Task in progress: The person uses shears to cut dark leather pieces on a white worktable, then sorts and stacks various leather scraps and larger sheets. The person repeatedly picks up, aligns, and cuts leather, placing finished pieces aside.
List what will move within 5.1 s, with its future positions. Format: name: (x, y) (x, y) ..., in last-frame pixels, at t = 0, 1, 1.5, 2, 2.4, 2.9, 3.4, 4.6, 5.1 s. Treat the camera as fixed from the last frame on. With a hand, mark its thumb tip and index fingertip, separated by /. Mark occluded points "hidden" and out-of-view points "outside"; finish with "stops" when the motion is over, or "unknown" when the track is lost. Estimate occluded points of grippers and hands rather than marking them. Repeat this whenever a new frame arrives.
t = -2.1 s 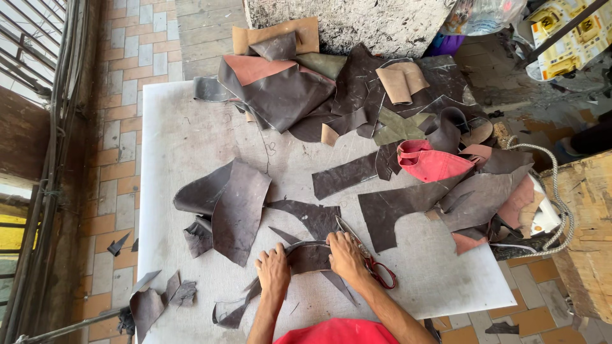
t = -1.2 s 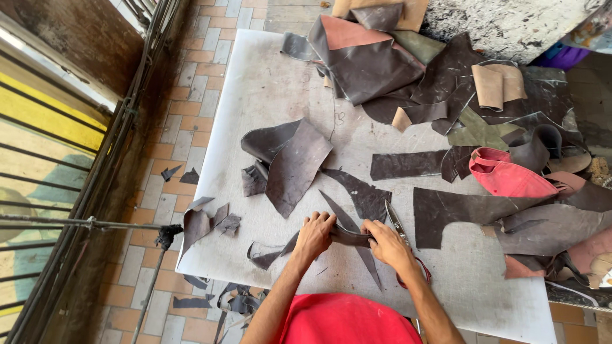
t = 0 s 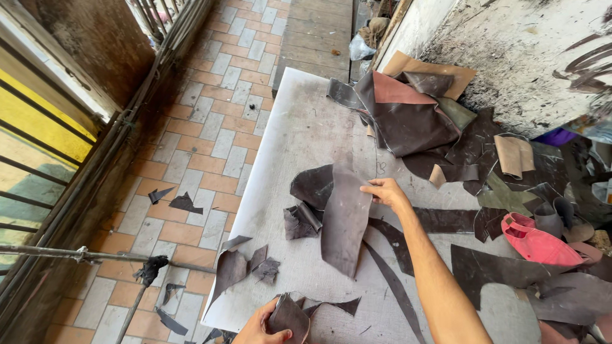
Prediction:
crescent-shaped dark leather piece: (288, 319) (297, 316) (300, 319) (297, 317) (290, 317) outside outside (265, 262) (278, 211)
wide folded grey-brown leather panel: (344, 215) (373, 250) (366, 266) (363, 259) (350, 202) (323, 157) stops
long irregular dark leather piece: (302, 221) (302, 221) (302, 221) (302, 221) (302, 221) (303, 215) (252, 226) (369, 223) (369, 223)
left hand: (288, 333)/(295, 305) (297, 333)/(303, 307) (288, 335)/(293, 310) (285, 336)/(289, 308) (281, 338)/(283, 307) outside outside (269, 263)/(264, 240) (275, 231)/(254, 218)
right hand: (359, 186)/(362, 183) (415, 252)/(422, 249) (404, 259)/(407, 260) (405, 260)/(409, 268) (390, 178)/(394, 181) (301, 224)/(321, 195) (260, 228)/(262, 225) (332, 250)/(334, 234) (372, 274)/(384, 259)

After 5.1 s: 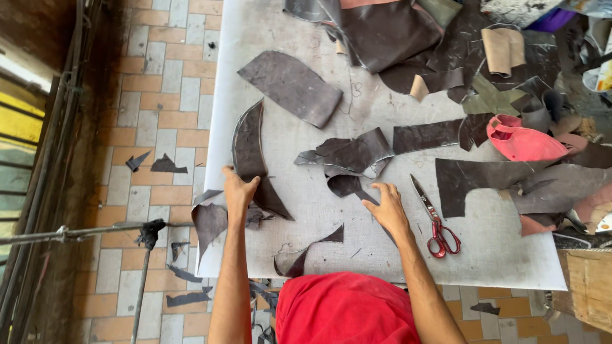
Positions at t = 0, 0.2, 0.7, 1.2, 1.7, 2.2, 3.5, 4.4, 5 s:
red-handled shears: (434, 220) (434, 220) (434, 220) (434, 220) (434, 220) (431, 219) (388, 190) (432, 212) (429, 248)
long irregular dark leather piece: (352, 154) (350, 153) (360, 152) (336, 139) (338, 173) (339, 170) (328, 178) (423, 102) (447, 161)
left hand: (258, 178)/(233, 169) (265, 178)/(239, 157) (309, 146)/(312, 143) (294, 149)/(299, 144) (283, 194)/(288, 189) (329, 196)/(339, 183) (359, 182)/(359, 171) (386, 127)/(386, 121) (352, 210)/(356, 197)
right hand: (362, 203)/(373, 186) (338, 195)/(352, 184) (394, 175)/(397, 174) (499, 156)/(508, 143) (399, 243)/(400, 233) (428, 246)/(440, 232) (384, 201)/(394, 217) (418, 222)/(417, 238) (416, 261)/(420, 275)

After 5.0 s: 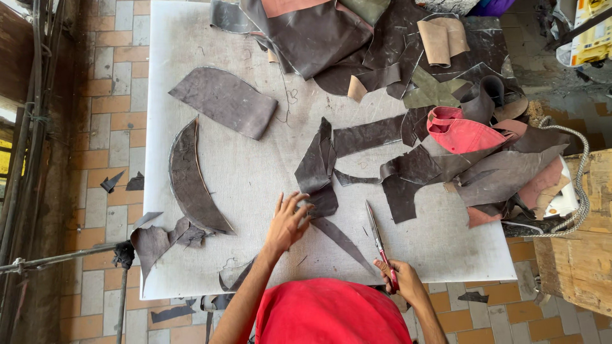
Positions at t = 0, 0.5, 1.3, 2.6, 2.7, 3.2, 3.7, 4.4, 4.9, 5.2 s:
red-handled shears: (381, 250) (378, 259) (388, 279) (376, 289) (380, 290) (387, 294) (378, 281) (376, 273) stops
narrow pointed leather strip: (342, 241) (338, 226) (320, 261) (326, 273) (326, 273) (324, 243) (297, 200) (269, 169) stops
left hand: (309, 218)/(310, 204) (324, 211)/(324, 204) (303, 272)/(309, 268) (328, 237)/(329, 231) (333, 246)/(333, 234) (322, 257)/(323, 253) (298, 217)/(287, 180) (281, 219)/(290, 220) (275, 230)/(268, 213) (280, 223)/(276, 211)
right hand: (377, 263)/(383, 277) (375, 275)/(381, 291) (392, 304)/(391, 314) (384, 316)/(376, 320) (386, 313)/(380, 323) (388, 317)/(384, 323) (383, 303)/(378, 311) (376, 294)/(384, 312) (372, 296)/(379, 311) (370, 293)/(379, 309)

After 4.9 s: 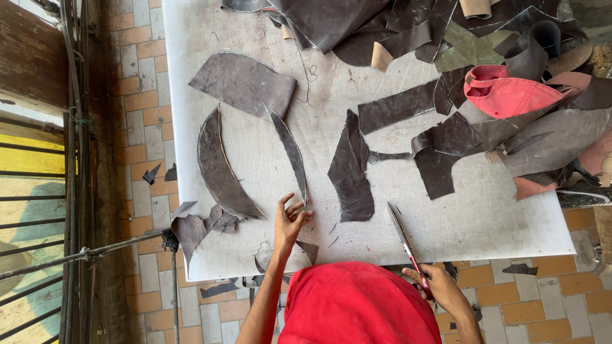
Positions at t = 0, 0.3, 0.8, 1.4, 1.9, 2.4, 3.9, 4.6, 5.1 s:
red-handled shears: (407, 249) (408, 249) (407, 242) (407, 237) (405, 240) (405, 238) (403, 238) (376, 228) (342, 219)
narrow pointed leather strip: (291, 151) (291, 149) (245, 153) (165, 131) (204, 165) (208, 169) (171, 119) (285, 190) (294, 197)
left hand: (303, 212)/(294, 195) (307, 204)/(302, 192) (216, 167)/(219, 160) (111, 112)/(113, 107) (218, 207)/(218, 201) (221, 201)/(215, 197) (165, 152)/(159, 132) (292, 201)/(277, 192) (290, 189)/(277, 178)
right hand: (406, 272)/(415, 287) (405, 270)/(414, 285) (406, 264)/(418, 281) (406, 260)/(416, 275) (402, 264)/(412, 279) (403, 260)/(413, 277) (401, 262)/(411, 276) (379, 254)/(395, 266) (345, 244)/(361, 253)

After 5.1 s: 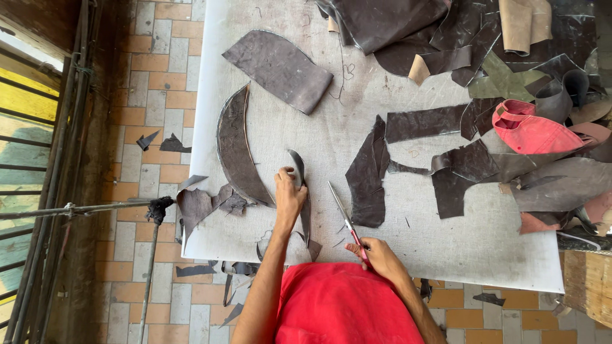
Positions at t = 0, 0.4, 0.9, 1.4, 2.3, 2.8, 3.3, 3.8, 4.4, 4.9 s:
red-handled shears: (348, 223) (344, 224) (334, 215) (333, 213) (332, 215) (331, 215) (334, 218) (335, 217) (336, 219) (415, 257)
narrow pointed leather strip: (302, 191) (301, 192) (315, 203) (314, 205) (320, 211) (319, 211) (311, 201) (198, 80) (231, 150) (233, 149)
left hand: (301, 183)/(289, 169) (299, 180)/(301, 185) (313, 190)/(316, 199) (311, 192)/(317, 198) (317, 200)/(321, 210) (316, 201)/(320, 211) (308, 193)/(305, 184) (213, 101)/(212, 99) (223, 174)/(231, 159) (348, 223)/(350, 204)
right hand: (347, 248)/(361, 259) (343, 243)/(352, 259) (333, 230)/(342, 247) (335, 229)/(339, 247) (330, 229)/(338, 246) (328, 230)/(335, 247) (334, 232)/(339, 247) (334, 232)/(340, 245) (339, 233)/(344, 247) (415, 271)/(410, 287)

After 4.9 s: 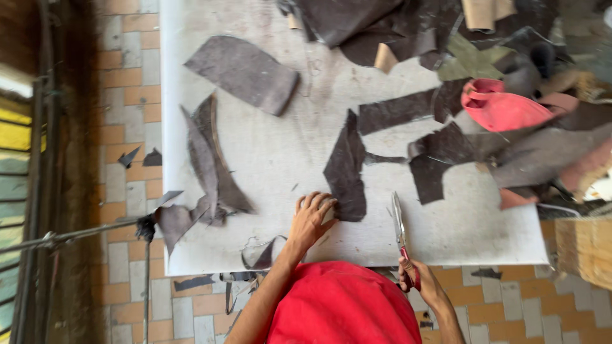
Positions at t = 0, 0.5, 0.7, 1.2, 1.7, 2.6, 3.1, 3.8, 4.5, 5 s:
red-handled shears: (403, 245) (392, 261) (392, 267) (370, 245) (370, 242) (368, 220) (365, 212) (364, 210) (361, 191) (355, 173)
left hand: (332, 219)/(332, 200) (347, 225)/(347, 207) (348, 222)/(347, 209) (353, 228)/(347, 204) (341, 218)/(351, 210) (345, 221)/(355, 214) (344, 225)/(354, 215) (345, 224)/(354, 216) (348, 226)/(355, 219) (346, 224)/(350, 216)
right hand: (404, 258)/(401, 275) (397, 279)/(400, 296) (400, 287)/(404, 304) (373, 267)/(374, 279) (369, 260)/(374, 274) (358, 231)/(371, 246) (357, 223)/(366, 240) (359, 221)/(367, 241) (347, 198)/(365, 217) (342, 187)/(359, 202)

